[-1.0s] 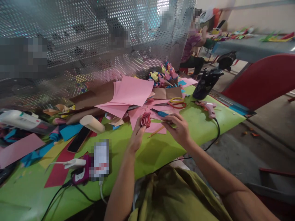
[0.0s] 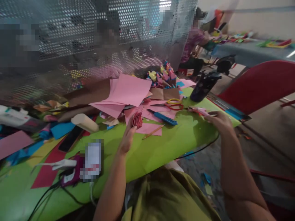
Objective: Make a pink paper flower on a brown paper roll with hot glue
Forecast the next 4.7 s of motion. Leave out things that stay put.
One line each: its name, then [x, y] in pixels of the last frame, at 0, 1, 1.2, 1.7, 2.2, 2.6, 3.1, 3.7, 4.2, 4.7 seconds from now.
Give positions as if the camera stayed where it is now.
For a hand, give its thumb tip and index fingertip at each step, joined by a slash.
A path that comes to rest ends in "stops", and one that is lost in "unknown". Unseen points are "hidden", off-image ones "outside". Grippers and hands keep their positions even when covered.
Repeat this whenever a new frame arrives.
pink hot glue gun: [202, 112] [172, 124] [166, 127] [163, 127] [162, 127] [164, 126] [194, 108] [202, 114] stops
right hand: [203, 114]/[206, 115] [173, 133]/[168, 133] [165, 136]/[161, 134] [162, 135]/[157, 134] [161, 135]/[155, 131] [163, 134]/[160, 135] [188, 114]/[188, 116] [204, 115]/[207, 115] [152, 129]/[147, 131] [145, 127]/[141, 127]

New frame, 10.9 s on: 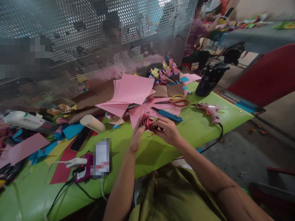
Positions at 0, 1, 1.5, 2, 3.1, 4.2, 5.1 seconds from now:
pink paper flower on brown roll: [148, 122] [148, 122] [148, 122] [147, 120] [143, 115] [146, 116] [143, 115]
left hand: [145, 124]/[149, 116] [145, 124]/[147, 115] [145, 124]/[147, 115] [145, 124]/[147, 115] [146, 120]/[144, 114] [152, 124]/[145, 110] [147, 123]/[141, 113]
right hand: [150, 128]/[150, 129] [147, 129]/[147, 129] [147, 129]/[149, 130] [149, 128]/[148, 129] [152, 126]/[151, 128] [152, 123]/[147, 123] [149, 123]/[145, 123]

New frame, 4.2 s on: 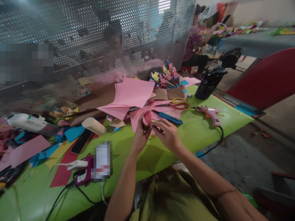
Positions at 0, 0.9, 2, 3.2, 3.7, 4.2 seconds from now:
left hand: [152, 127]/[145, 113] [148, 126]/[142, 115] [145, 123]/[144, 116] [146, 123]/[144, 114] [147, 129]/[145, 114] [146, 130]/[146, 115]

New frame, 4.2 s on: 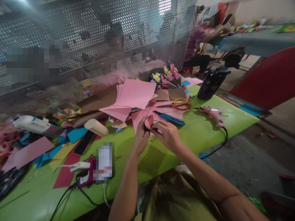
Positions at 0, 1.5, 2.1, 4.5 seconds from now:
left hand: [148, 131]/[148, 116] [146, 126]/[146, 122] [147, 127]/[145, 120] unknown

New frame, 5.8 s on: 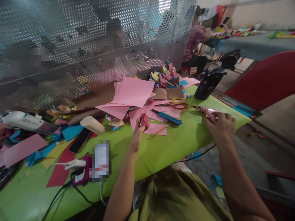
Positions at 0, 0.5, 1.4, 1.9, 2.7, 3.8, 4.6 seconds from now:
pink hot glue gun: [209, 113] [210, 113] [166, 121] [165, 121] [165, 122] [166, 122] [176, 119]
right hand: [204, 119]/[210, 115] [212, 117]/[211, 118] [168, 129]/[168, 129] [166, 129]/[168, 130] [164, 131]/[165, 131] [165, 130]/[168, 133] [174, 128]/[175, 130]

